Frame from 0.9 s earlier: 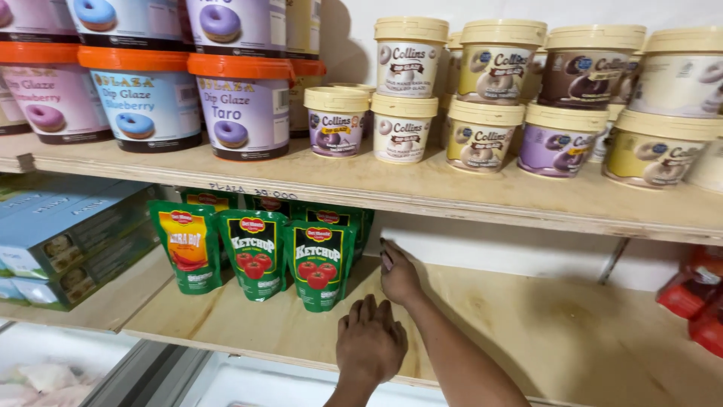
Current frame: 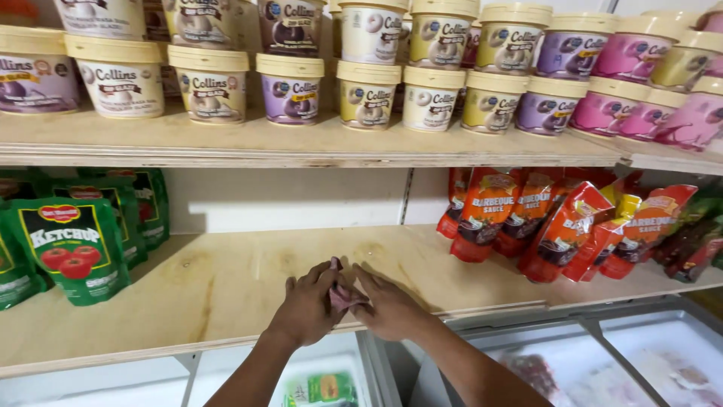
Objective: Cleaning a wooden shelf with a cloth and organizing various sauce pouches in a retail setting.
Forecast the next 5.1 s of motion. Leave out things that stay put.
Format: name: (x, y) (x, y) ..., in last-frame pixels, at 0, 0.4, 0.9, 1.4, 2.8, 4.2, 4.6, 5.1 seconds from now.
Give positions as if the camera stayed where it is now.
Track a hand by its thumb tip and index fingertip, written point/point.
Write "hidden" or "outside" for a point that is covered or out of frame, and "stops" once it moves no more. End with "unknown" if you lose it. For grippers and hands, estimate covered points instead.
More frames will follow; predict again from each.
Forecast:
pink cleaning cloth: (342, 294) (348, 288) (346, 287) (345, 279) (334, 236) (277, 203) (284, 194) (300, 255)
red barbeque sauce pouch: (485, 214) (485, 208) (479, 211) (403, 220) (264, 238) (260, 255) (268, 266) (262, 252)
left hand: (347, 309)/(338, 278) (362, 298)/(341, 269) (352, 302)/(341, 278) (365, 295)/(346, 277) (285, 260)/(270, 250) (288, 279)/(273, 268) (294, 296)/(279, 269) (260, 272)/(265, 278)
right hand: (358, 310)/(359, 266) (451, 245)/(510, 225) (454, 238)/(483, 227) (375, 261)/(409, 246) (325, 232)/(370, 211) (267, 205)/(279, 172) (270, 196)/(290, 161) (232, 318)/(208, 286)

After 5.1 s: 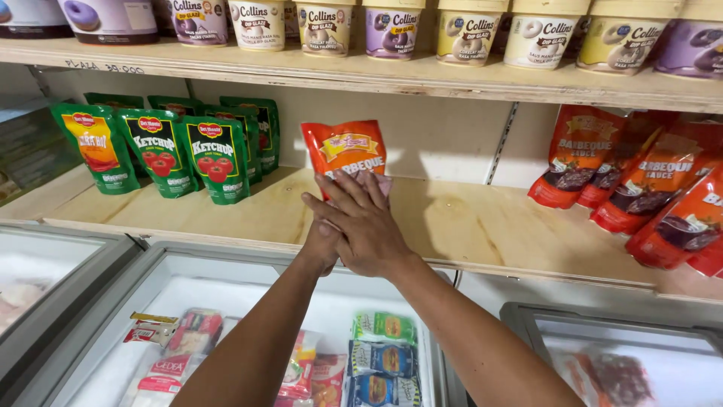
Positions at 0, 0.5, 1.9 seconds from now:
pink cleaning cloth: (381, 184) hidden (409, 177)
red barbeque sauce pouch: (348, 175) (328, 178) (375, 215)
left hand: (345, 199)/(348, 208) (309, 174)/(325, 185) (359, 195)/(370, 188)
right hand: (318, 227)/(302, 198) (405, 197)/(400, 184) (407, 170)/(416, 154)

